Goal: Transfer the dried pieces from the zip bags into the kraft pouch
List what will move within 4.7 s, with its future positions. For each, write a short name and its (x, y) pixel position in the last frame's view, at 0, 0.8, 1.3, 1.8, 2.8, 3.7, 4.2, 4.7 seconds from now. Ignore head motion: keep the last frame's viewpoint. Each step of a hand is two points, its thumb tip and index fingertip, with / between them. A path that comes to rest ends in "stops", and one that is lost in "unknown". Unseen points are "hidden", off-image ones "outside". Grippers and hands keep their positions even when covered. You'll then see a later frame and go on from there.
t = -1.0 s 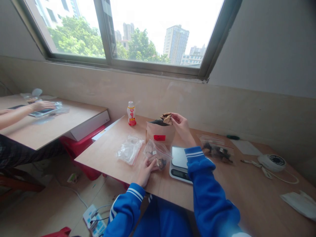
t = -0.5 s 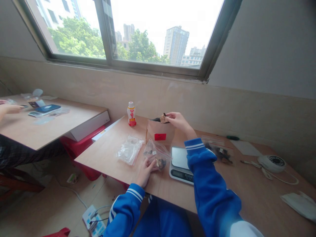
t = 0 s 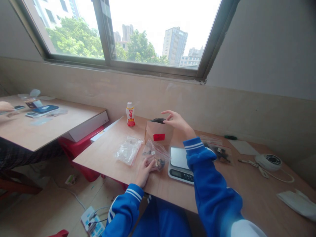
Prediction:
clear zip bag of dried pieces: (156, 157) (154, 158) (154, 157) (157, 156) (154, 156) (153, 166) (154, 164) (156, 162)
left hand: (155, 160)/(155, 155) (157, 162)/(152, 151) (156, 162)/(149, 149) (154, 162)/(147, 148) unknown
right hand: (165, 122)/(162, 115) (157, 152)/(152, 150) (155, 150)/(152, 149) (171, 118)/(173, 121) (159, 161)/(156, 159) (150, 175)/(146, 164) (160, 162)/(158, 157) (163, 117)/(163, 114)

